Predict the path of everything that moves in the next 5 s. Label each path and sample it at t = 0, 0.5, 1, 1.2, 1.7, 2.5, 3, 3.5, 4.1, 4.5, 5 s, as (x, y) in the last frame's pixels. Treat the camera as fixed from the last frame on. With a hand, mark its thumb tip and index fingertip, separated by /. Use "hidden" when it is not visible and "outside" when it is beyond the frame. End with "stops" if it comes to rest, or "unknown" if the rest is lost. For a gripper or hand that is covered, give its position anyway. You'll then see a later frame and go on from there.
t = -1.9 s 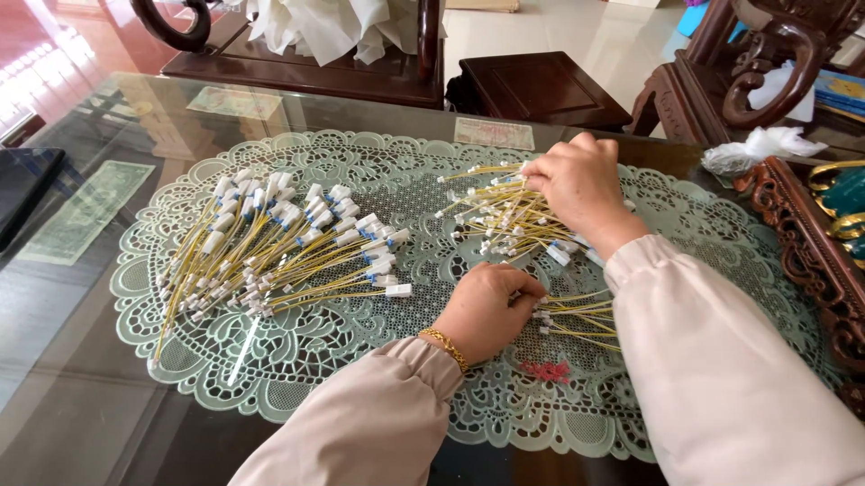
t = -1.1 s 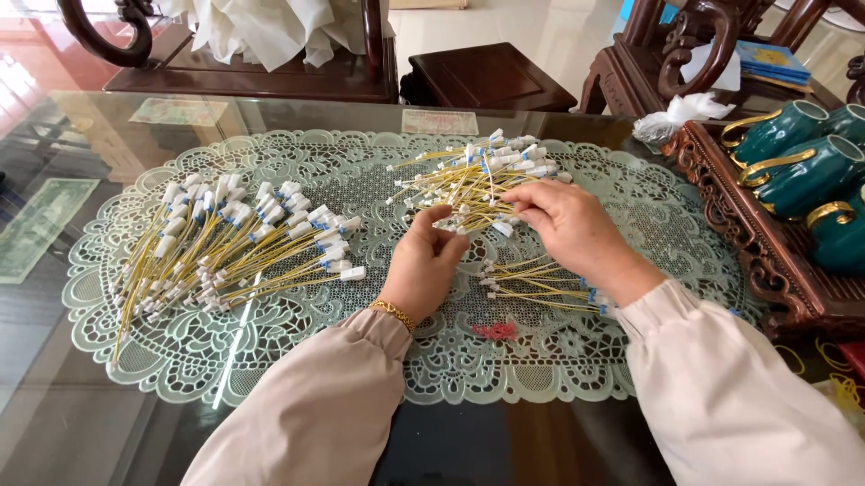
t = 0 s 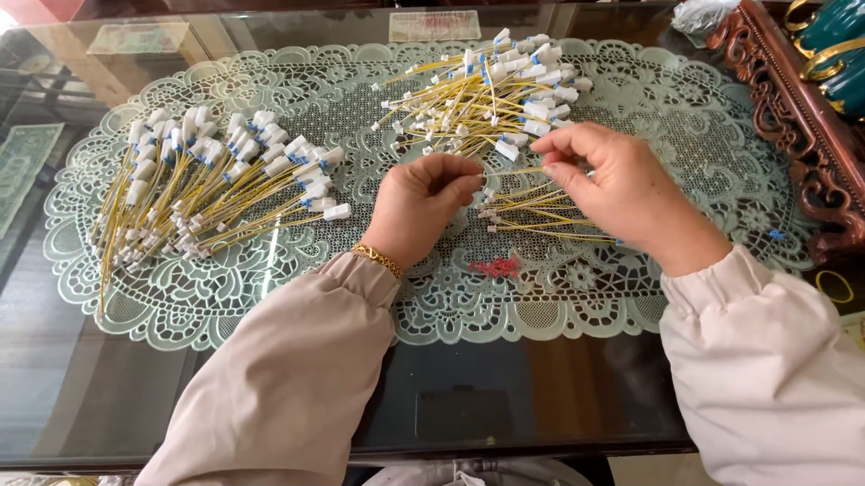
yellow wire with white connectors: (528, 170) (543, 178) (545, 182) (544, 181) (546, 185) (548, 186) (548, 186) (546, 186) (548, 187) hidden hidden
right hand: (553, 165)/(534, 155) (515, 256)/(513, 254) (507, 249)/(516, 258) (506, 246)/(513, 254) (513, 244)/(515, 259) (528, 244)/(528, 253) (523, 250)/(526, 256) (537, 244)/(535, 248) (531, 239)/(537, 247) (505, 167)/(500, 171) (492, 153)/(489, 164)

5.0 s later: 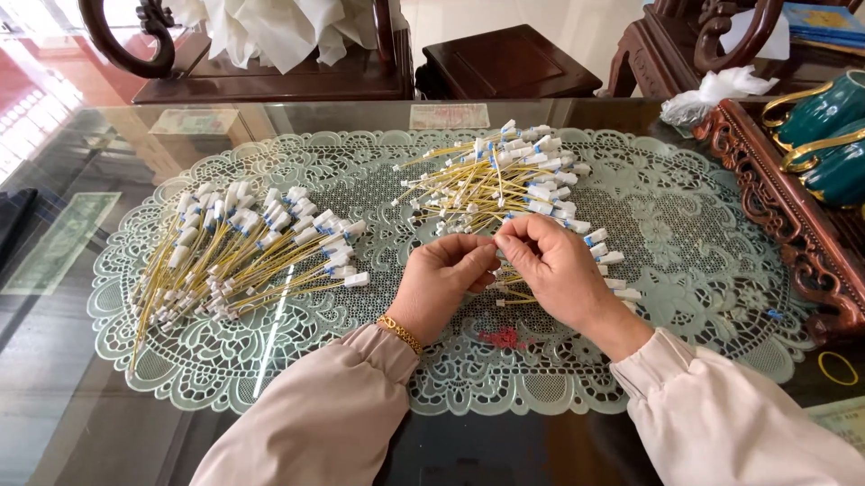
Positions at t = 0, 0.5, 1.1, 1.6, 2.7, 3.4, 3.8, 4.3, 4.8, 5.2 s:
small bunch of yellow wires with white connectors: (516, 288) (516, 288) (516, 288) (516, 288) (516, 288) (565, 290) (532, 279) (325, 250) (316, 272) (242, 276)
left hand: (496, 250)/(497, 250) (497, 258)/(499, 260) (492, 251)/(496, 249) (489, 253)/(489, 250) (500, 265)/(494, 244) (522, 291)/(519, 276) (471, 275)/(471, 276) (265, 277)/(266, 272) (348, 297)/(353, 263) (337, 245)/(334, 226)
right hand: (501, 233)/(498, 241) (502, 249)/(495, 249) (510, 243)/(505, 243) (503, 250)/(501, 250) (512, 262)/(503, 261) (558, 226)/(547, 217) (563, 229)/(555, 217) (561, 228)/(554, 214) (540, 233)/(530, 226) (511, 186)/(500, 174)

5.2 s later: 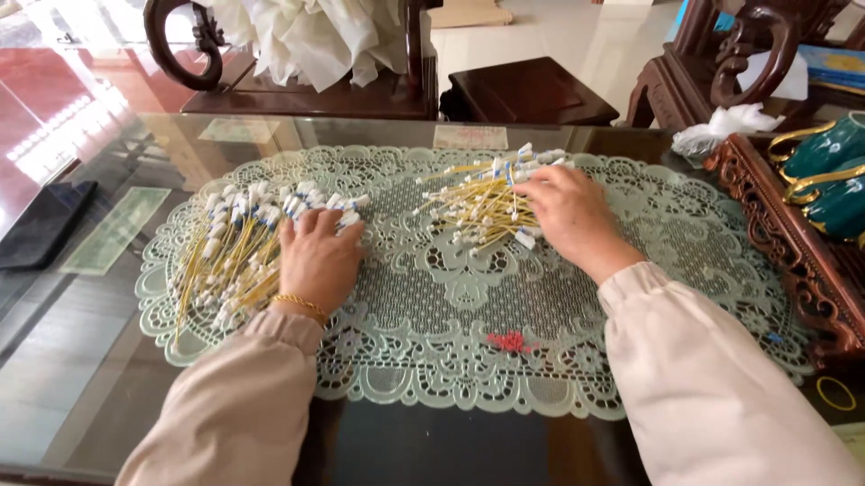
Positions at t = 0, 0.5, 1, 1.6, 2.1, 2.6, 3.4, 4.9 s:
handful of yellow wires with white connectors: hidden hidden hidden (506, 256) (540, 269) (525, 274) (544, 259) (544, 259)
yellow wire with white connectors: hidden hidden hidden hidden (546, 288) (521, 291) (548, 282) (542, 281)
left hand: (362, 249)/(361, 232) (449, 265)/(452, 238) (447, 268)/(448, 244) (437, 253)/(450, 235) (482, 282)/(498, 270) (504, 288)/(508, 271) (494, 292)/(501, 286) (504, 291)/(503, 279)
right hand: (528, 204)/(518, 193) (491, 194)/(485, 183) (486, 181)/(505, 184) (529, 265)/(539, 257) (546, 296)/(557, 284) (520, 292)/(549, 282) (533, 336)/(538, 337) (518, 282)/(515, 280)

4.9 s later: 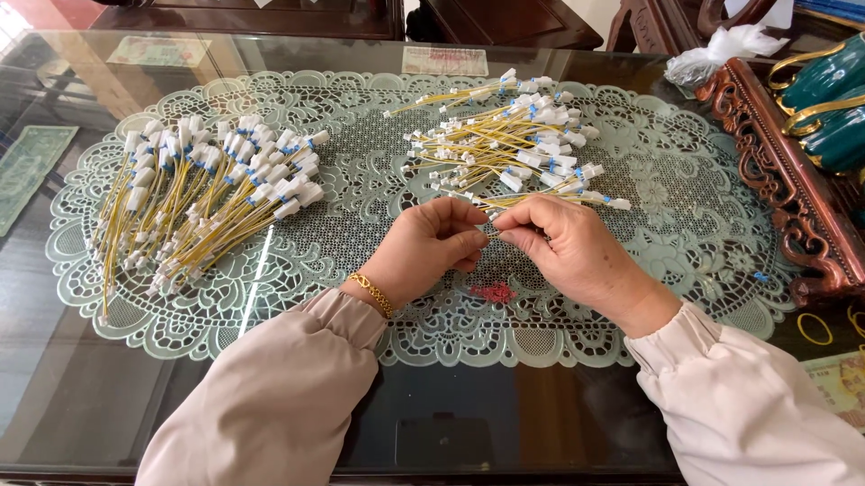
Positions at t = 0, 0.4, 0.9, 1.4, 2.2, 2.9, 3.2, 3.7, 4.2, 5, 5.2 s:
yellow wire with white connectors: (530, 225) (495, 237) (499, 236) (495, 236) (521, 242) (528, 260) (528, 260) (528, 260) hidden hidden hidden
yellow wire with white connectors: hidden hidden hidden hidden hidden hidden (515, 217) (498, 218) (517, 222) (528, 228) (531, 231)
left hand: (486, 238)/(485, 224) (486, 240)/(482, 221) (484, 239)/(480, 221) (481, 238)/(480, 218) (487, 243)/(489, 211) (477, 262)/(475, 249) (471, 241)/(475, 223) (475, 229)/(477, 221) stops
right hand: (504, 227)/(500, 225) (498, 231)/(498, 234) (492, 232)/(492, 234) (491, 234)/(491, 235) (498, 237)/(488, 240) (529, 202)/(531, 204) (515, 205)/(520, 202) (499, 215)/(503, 213) (522, 256)/(513, 249) (530, 281)/(513, 288) (547, 292)/(524, 308)

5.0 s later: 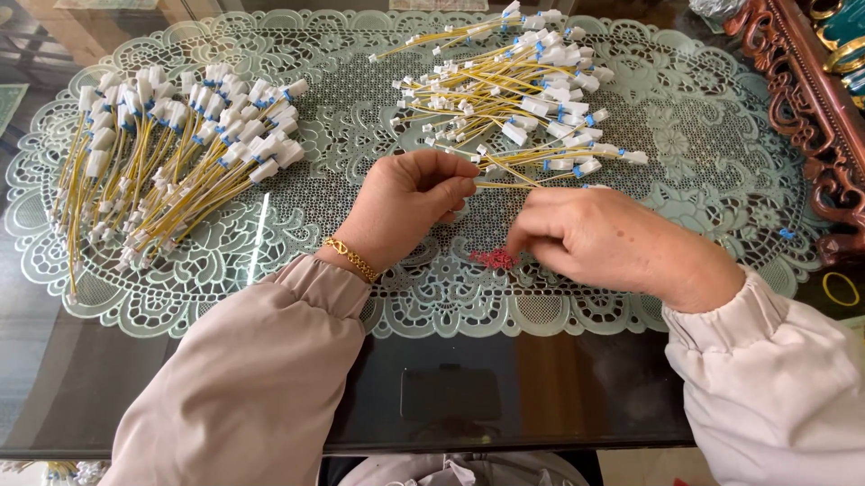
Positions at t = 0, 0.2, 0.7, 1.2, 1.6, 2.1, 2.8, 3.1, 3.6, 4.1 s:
yellow wire with white connectors: (532, 186) (536, 189) (521, 188) (513, 189) (515, 187) (515, 187) (505, 186) stops
left hand: (472, 185)/(476, 181) (473, 186)/(478, 184) (472, 188)/(478, 184) (472, 190)/(478, 186) (473, 190)/(476, 184) (473, 191)/(476, 184) (481, 192)/(484, 179) (490, 197)/(487, 173) (487, 196)/(485, 173) (486, 196)/(483, 165)
right hand: (535, 245)/(516, 253) (553, 256)/(527, 274) (526, 234)/(524, 232) (507, 239)/(509, 233) (516, 210)/(523, 221) (508, 226)/(516, 235) (518, 185)/(508, 189) (508, 177)/(503, 178) (500, 184)/(490, 181) (496, 187)/(491, 188)

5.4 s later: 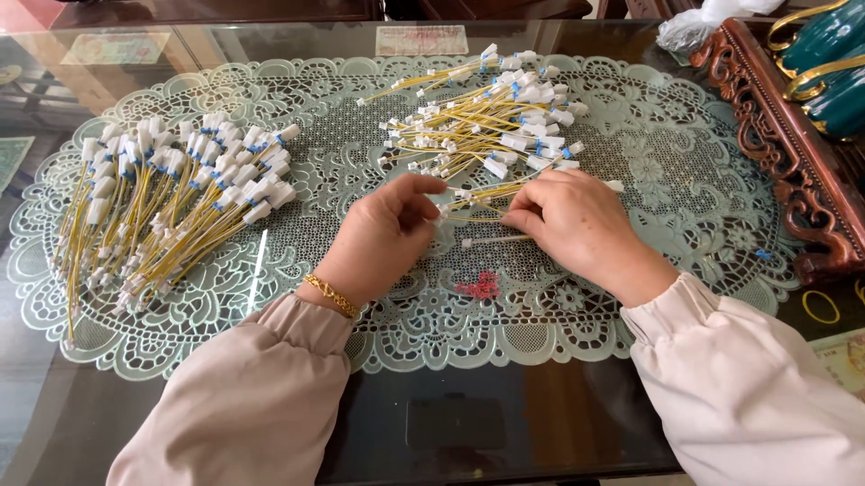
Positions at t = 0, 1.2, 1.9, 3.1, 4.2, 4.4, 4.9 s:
yellow wire with white connectors: (489, 220) (482, 220) (506, 218) (470, 218) (456, 217) stops
left hand: (426, 229)/(445, 192) (444, 220)/(448, 199) (447, 215)/(448, 201) (450, 218)/(452, 202) (451, 208)/(441, 196) (450, 211)/(440, 196) (443, 209)/(437, 190)
right hand: (508, 212)/(515, 214) (491, 215)/(497, 217) (500, 279)/(498, 274) (475, 221)/(470, 225) (460, 213)/(434, 197) (458, 213)/(441, 193) (457, 214)/(453, 210)

